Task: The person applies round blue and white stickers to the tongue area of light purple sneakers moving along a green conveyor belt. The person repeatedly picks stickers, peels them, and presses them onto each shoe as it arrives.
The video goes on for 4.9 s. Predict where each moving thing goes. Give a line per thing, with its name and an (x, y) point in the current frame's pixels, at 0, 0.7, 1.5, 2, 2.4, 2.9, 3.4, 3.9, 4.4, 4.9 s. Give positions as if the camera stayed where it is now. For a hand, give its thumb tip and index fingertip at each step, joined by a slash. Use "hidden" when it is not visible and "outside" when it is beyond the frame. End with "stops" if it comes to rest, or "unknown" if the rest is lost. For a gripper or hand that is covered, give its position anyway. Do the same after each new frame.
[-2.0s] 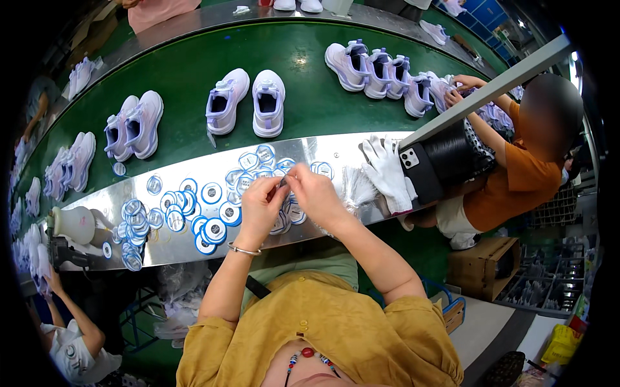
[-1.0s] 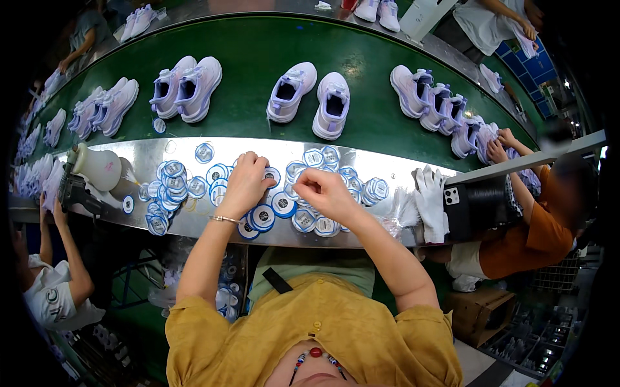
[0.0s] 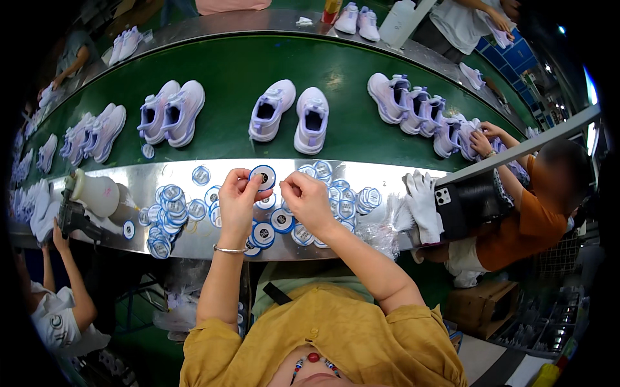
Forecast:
light purple sneaker: (387, 98) (387, 98) (386, 93) (331, 110) (330, 113) (337, 104) (354, 89) stops
light purple sneaker: (414, 110) (414, 110) (419, 106) (380, 106) (379, 94) stops
round blue and white tag: (263, 178) (342, 145) hidden hidden hidden hidden hidden (331, 145) (326, 146) (321, 145)
left hand: (258, 176)/(254, 174) (334, 140)/(335, 140) (394, 121)/(393, 109) (329, 139)/(330, 130) (324, 143)/(319, 136) (321, 141)/(321, 142) (313, 130)/(312, 130) (328, 126)/(326, 128) (317, 125)/(320, 124) (319, 129)/(317, 118)
right hand: (284, 186)/(288, 189) (348, 149)/(348, 151) (413, 130)/(414, 131) (364, 141)/(363, 141) (343, 146)/(345, 146) (332, 146)/(332, 143) (345, 139)/(342, 132) (348, 126)/(345, 120) (332, 124)/(330, 125) (324, 128)/(324, 129)

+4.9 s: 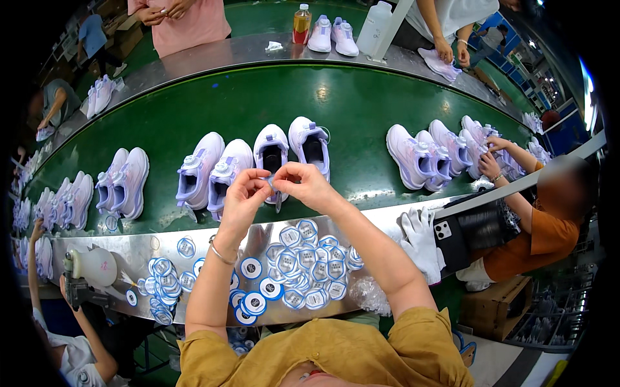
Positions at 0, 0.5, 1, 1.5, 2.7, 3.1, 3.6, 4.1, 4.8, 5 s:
light purple sneaker: (271, 153) (271, 153) (271, 153) (255, 160) (237, 166) (232, 166) (228, 167) (221, 166) (214, 168) (213, 168)
round blue and white tag: (278, 202) (272, 204) (263, 204) hidden hidden (202, 222) stops
left hand: (270, 188)/(268, 173) (268, 190)/(265, 174) (261, 188)/(257, 173) (246, 167)/(237, 145) (249, 179)/(250, 168) (246, 183)/(246, 172) (241, 186)/(243, 172) (238, 188)/(239, 175) (232, 191)/(232, 178) (232, 192)/(233, 180)
right hand: (276, 184)/(277, 185) (272, 188)/(273, 188) (268, 191)/(269, 190) (275, 158)/(278, 145) (251, 160)/(246, 157) (241, 165)/(243, 156) (243, 164)/(242, 153) (233, 171)/(235, 160) (225, 172)/(232, 158) (225, 175)/(227, 163)

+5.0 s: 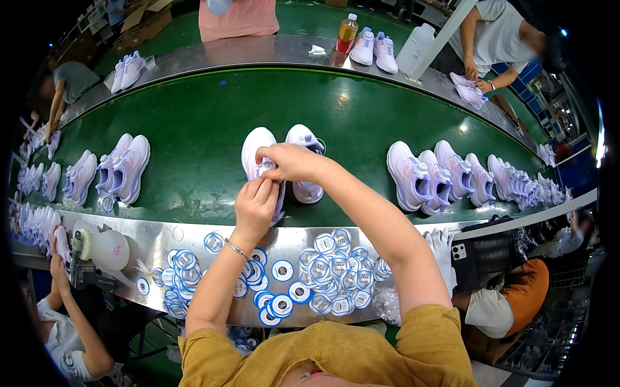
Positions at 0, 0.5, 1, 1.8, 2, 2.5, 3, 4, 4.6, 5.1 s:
light purple sneaker: (262, 167) (255, 167) (252, 168) (246, 171) (250, 154) (191, 175) stops
light purple sneaker: (305, 164) (305, 164) (305, 164) (290, 164) (288, 163) (284, 167) (279, 169) (267, 167) (262, 168) (259, 171)
left hand: (273, 194)/(276, 182) (265, 192)/(268, 180) (255, 187)/(256, 177) (244, 162)/(236, 159) (271, 163)/(253, 142) (268, 171)/(267, 157) (272, 173)/(277, 163) (268, 179)/(267, 167) (267, 182)/(268, 170) (263, 183)/(264, 171)
right hand: (265, 175)/(266, 163) (260, 172)/(260, 160) (250, 167)/(260, 162) (293, 169)/(300, 147) (294, 164)/(299, 146) (297, 168)/(294, 160) (279, 153)/(275, 150) (258, 165)/(262, 154) (256, 167)/(261, 156) (260, 166)/(256, 153)

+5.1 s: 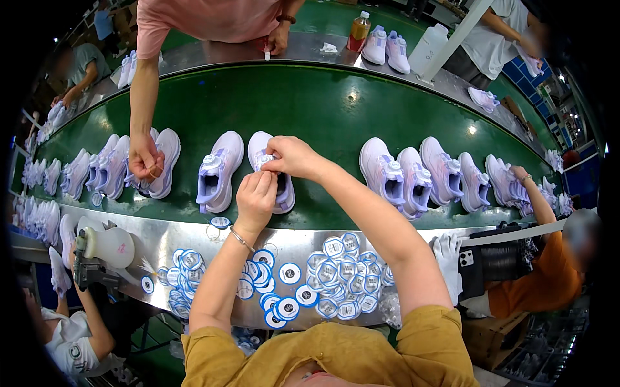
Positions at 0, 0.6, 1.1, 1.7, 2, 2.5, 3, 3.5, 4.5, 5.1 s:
light purple sneaker: (271, 171) (267, 171) (260, 172) (255, 171) (252, 171) (234, 182) stops
round blue and white tag: (220, 222) (220, 222) (220, 222) (220, 222) (220, 222) (220, 222) (220, 222) (197, 210) hidden hidden
round blue and white tag: hidden hidden hidden hidden hidden hidden hidden (224, 215) (224, 215) (208, 167)
left hand: (275, 184)/(276, 171) (269, 186)/(270, 174) (263, 185)/(264, 173) (256, 185)/(257, 174) (253, 184)/(254, 171) (213, 265)/(210, 258) (200, 270)/(197, 263) (194, 210)/(185, 204) (214, 171)/(213, 171) (232, 198)/(231, 198)
right hand: (271, 166)/(268, 152) (260, 170)/(264, 154) (259, 168)/(260, 158) (250, 166)/(254, 156) (249, 165)/(252, 153) (321, 211)/(318, 203) (346, 235)/(343, 228) (366, 224)/(363, 221) (366, 228)/(364, 224) (308, 229)/(306, 193)

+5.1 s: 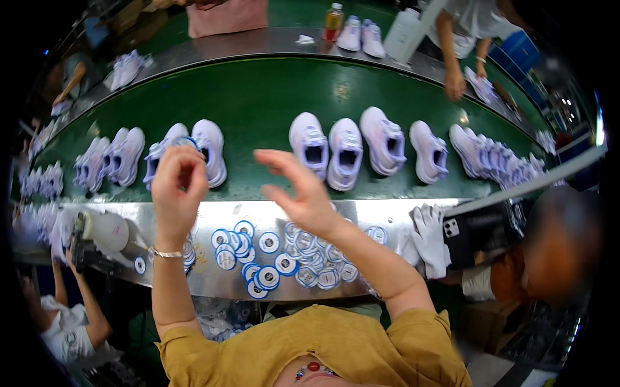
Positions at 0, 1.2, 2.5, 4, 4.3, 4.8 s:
round blue and white tag: (184, 145) (308, 181) (284, 187) (266, 180) (270, 184) (273, 181)
left hand: (201, 166)/(200, 164) (302, 177)/(302, 176) (256, 164)/(258, 164) (254, 169)/(258, 169) (262, 174)/(262, 160) (254, 179)/(253, 159)
right hand: (268, 189)/(262, 156) (319, 179)/(320, 180) (284, 185)/(290, 178) (271, 170)/(272, 168) (264, 168)/(266, 168) (256, 175)/(261, 176)

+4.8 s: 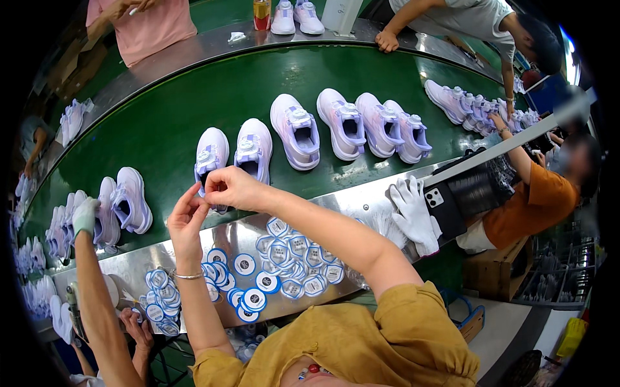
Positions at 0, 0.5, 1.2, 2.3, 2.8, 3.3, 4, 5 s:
round blue and white tag: (219, 207) (206, 212) (191, 211) stops
round blue and white tag: hidden hidden (366, 228) (366, 228) (367, 228) (375, 230) (338, 237) (307, 256)
thin clear plastic tag fastener: hidden hidden hidden (409, 202) (363, 224) (372, 226) (330, 234) (307, 250)
left hand: (207, 205)/(199, 183) (196, 203)/(188, 184) (187, 215)/(189, 210) (387, 261)/(389, 247) (354, 241)/(358, 218) (368, 234)/(365, 224) (321, 242)/(319, 242) (307, 255)/(306, 253)
right hand: (208, 200)/(213, 199) (199, 205)/(205, 202) (385, 221)/(383, 214) (414, 180)/(412, 172) (368, 236)/(368, 229) (378, 227)/(378, 228) (341, 232)/(341, 233) (315, 249)/(318, 248)

